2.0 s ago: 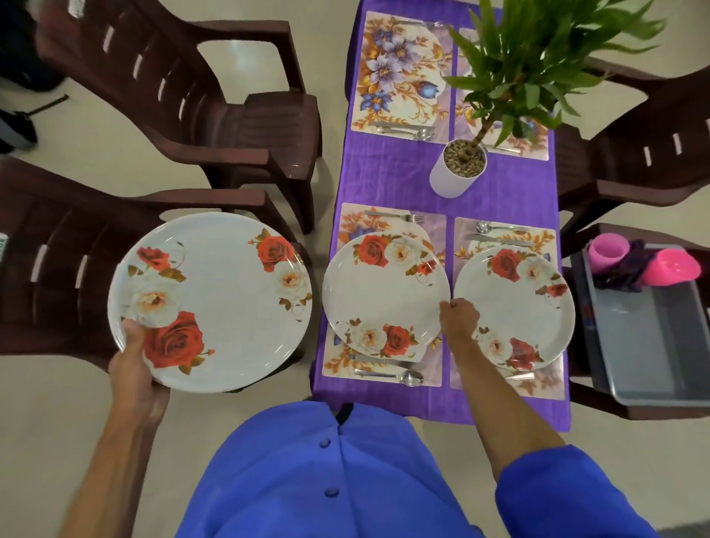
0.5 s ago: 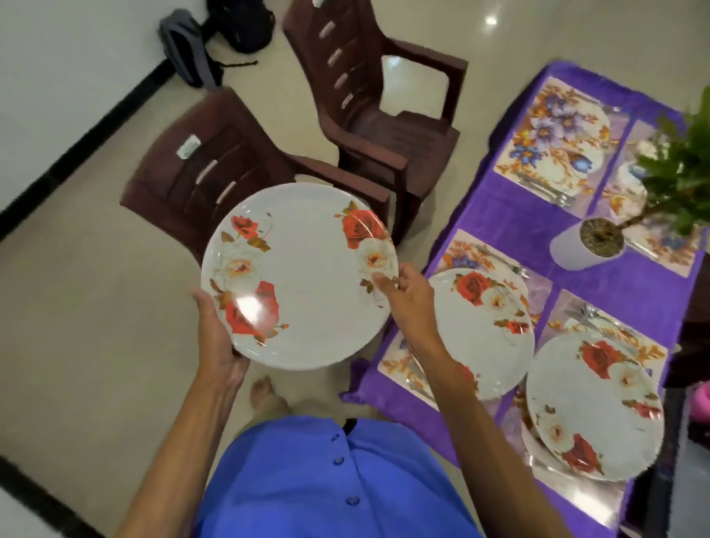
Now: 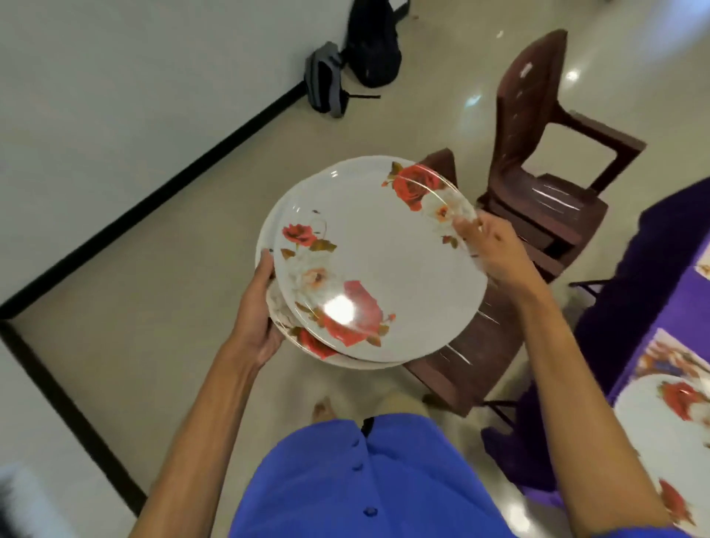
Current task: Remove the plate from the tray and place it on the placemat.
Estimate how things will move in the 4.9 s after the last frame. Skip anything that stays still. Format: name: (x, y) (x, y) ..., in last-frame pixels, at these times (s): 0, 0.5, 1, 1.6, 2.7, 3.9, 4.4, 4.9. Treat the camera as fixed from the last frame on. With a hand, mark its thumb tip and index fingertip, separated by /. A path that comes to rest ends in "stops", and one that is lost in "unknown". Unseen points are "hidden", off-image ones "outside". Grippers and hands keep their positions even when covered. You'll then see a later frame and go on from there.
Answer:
white plate with rose pattern: (380, 261) (273, 92) outside outside outside outside outside outside
white plate with rose pattern: (300, 305) (203, 43) hidden hidden hidden outside outside outside
left hand: (275, 253)/(308, 252) (186, 71)/(217, 87) outside outside outside outside outside outside
right hand: (456, 211)/(447, 231) (334, 63)/(337, 60) outside outside outside outside outside outside

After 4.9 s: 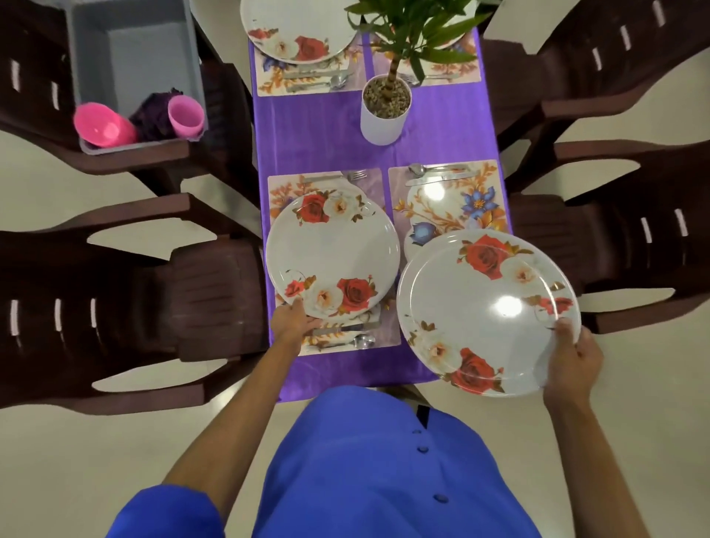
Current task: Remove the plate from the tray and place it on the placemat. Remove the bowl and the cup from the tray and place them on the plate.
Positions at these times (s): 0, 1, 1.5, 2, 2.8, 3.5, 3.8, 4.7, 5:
white plate with rose pattern: (489, 313) (463, 243) (458, 254) (456, 251) (456, 252) (454, 250) (453, 247) (457, 230) (457, 230)
white plate with rose pattern: (333, 255) (323, 261) (320, 264) (323, 263) (323, 264) (321, 262) (323, 261) (342, 255) (342, 255)
left hand: (298, 302)/(305, 309) (272, 281)/(264, 276) (272, 281)/(262, 277) (276, 282)/(264, 276) (277, 286)/(267, 278) (284, 282)/(271, 278) (294, 301)/(273, 284) outside outside
right hand: (566, 322)/(557, 318) (521, 212)/(516, 218) (520, 243)/(521, 239) (520, 239)/(522, 233) (524, 239)/(517, 239) (524, 238)/(518, 239) (513, 223)/(531, 201) outside outside

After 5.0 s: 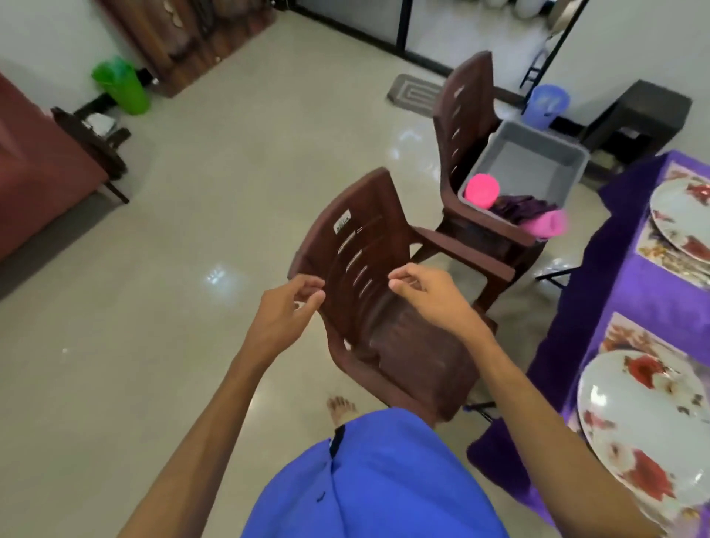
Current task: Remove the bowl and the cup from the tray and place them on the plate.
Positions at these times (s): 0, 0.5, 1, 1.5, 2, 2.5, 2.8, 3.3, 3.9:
pink plastic bowl: (481, 191) (481, 191) (481, 191) (481, 191) (481, 191) (479, 190) (517, 152) outside outside
left hand: (322, 295)/(324, 287) (254, 144)/(260, 145) (291, 58)/(298, 64) (398, 5)/(402, 12) outside (536, 47)/(536, 52) (538, 49)/(542, 53) outside outside
right hand: (394, 284)/(392, 281) (312, 159)/(316, 162) (336, 86)/(335, 92) (420, 82)/(421, 87) (481, 145)/(502, 144) (491, 189)/(486, 191) (519, 146)/(521, 161) outside outside

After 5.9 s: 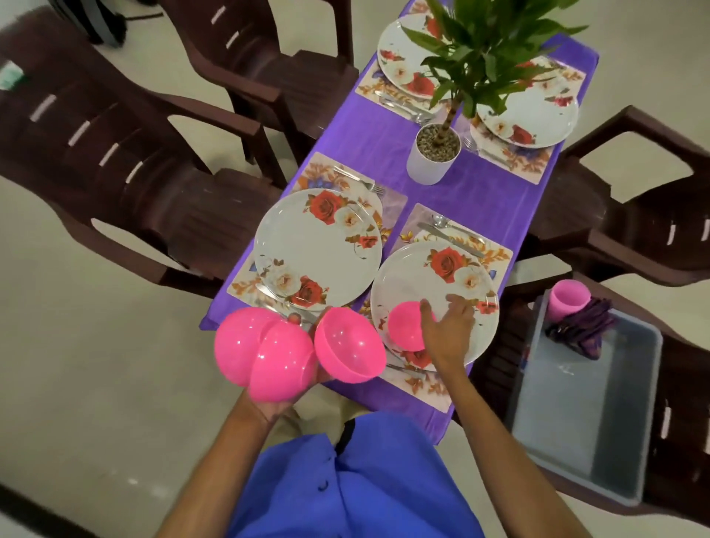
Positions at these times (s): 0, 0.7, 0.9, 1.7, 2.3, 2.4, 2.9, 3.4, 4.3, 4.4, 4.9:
pink plastic bowl: (282, 362) (197, 266) (186, 260) outside outside outside outside outside outside outside outside
pink plastic bowl: (241, 344) (228, 244) (189, 228) outside outside outside outside outside outside outside outside
pink plastic bowl: (349, 345) (356, 244) (360, 228) stops
left hand: (256, 368)/(279, 353) (209, 260)/(254, 265) (202, 262)/(211, 258) outside outside outside outside outside outside outside outside
right hand: (423, 302)/(442, 302) (350, 265)/(364, 257) (354, 243)/(365, 244) outside outside outside outside outside outside outside outside

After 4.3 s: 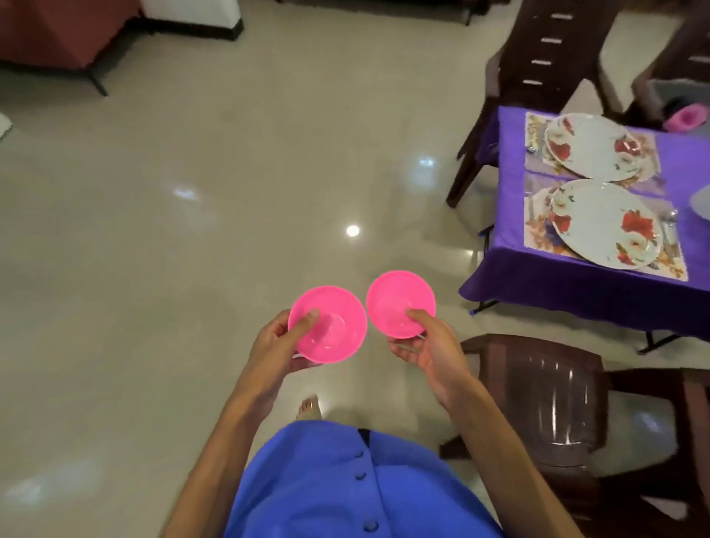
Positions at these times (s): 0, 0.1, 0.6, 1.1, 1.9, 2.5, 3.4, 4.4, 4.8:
pink plastic bowl: (327, 324) (333, 266) (443, 132) (531, 92) (622, 163) stops
pink plastic bowl: (401, 304) (418, 256) (519, 193) (584, 184) (583, 199) stops
left hand: (319, 315)/(321, 311) (329, 251)/(327, 252) (444, 112)/(440, 121) (532, 75)/(528, 81) (622, 147)/(614, 152) (612, 91)/(605, 96) outside outside outside
right hand: (406, 314)/(406, 311) (420, 270)/(422, 265) (513, 196)/(517, 203) (577, 182)/(573, 195) (576, 194)/(569, 211) (588, 165)/(598, 181) outside outside outside

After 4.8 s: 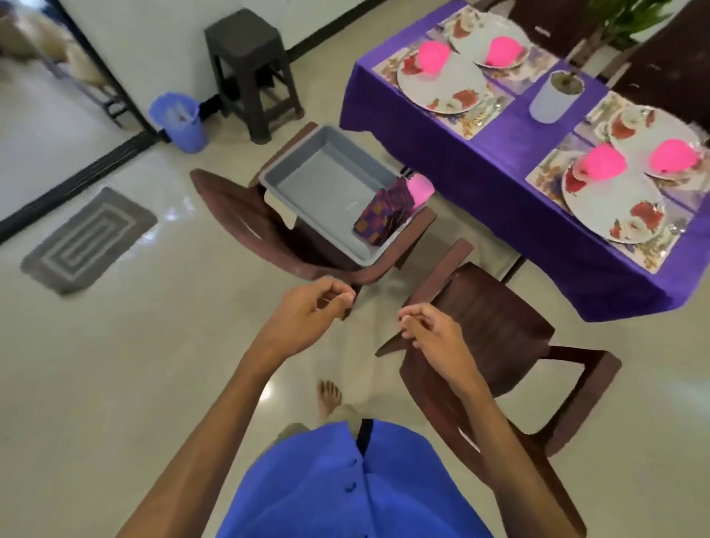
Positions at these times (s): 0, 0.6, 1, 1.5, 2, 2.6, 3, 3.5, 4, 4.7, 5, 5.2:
light pink plastic cup: (418, 190) (418, 190) (418, 190) (418, 190) (418, 190) (413, 190) (417, 185) (386, 93) (193, 152) (190, 74) (182, 7) (195, 1)
light pink plastic cup: hidden hidden hidden hidden hidden hidden hidden hidden (146, 145) (46, 74) outside outside
left hand: (349, 295)/(352, 298) (323, 178)/(325, 176) (327, 192)/(325, 195) (337, 187)/(337, 189) (330, 193)/(331, 196) (325, 187)/(327, 190) (319, 186)/(321, 188) (332, 121)/(328, 119) (168, 139)/(155, 136) (11, 45)/(33, 74) outside/(65, 3) outside
right hand: (408, 319)/(400, 318) (400, 210)/(396, 210) (389, 199)/(392, 197) (379, 201)/(375, 186) (380, 189)/(377, 183) (417, 199)/(411, 178) (408, 184)/(424, 176) (393, 81)/(409, 64) (163, 172)/(168, 121) (160, 78)/(180, 41) outside outside

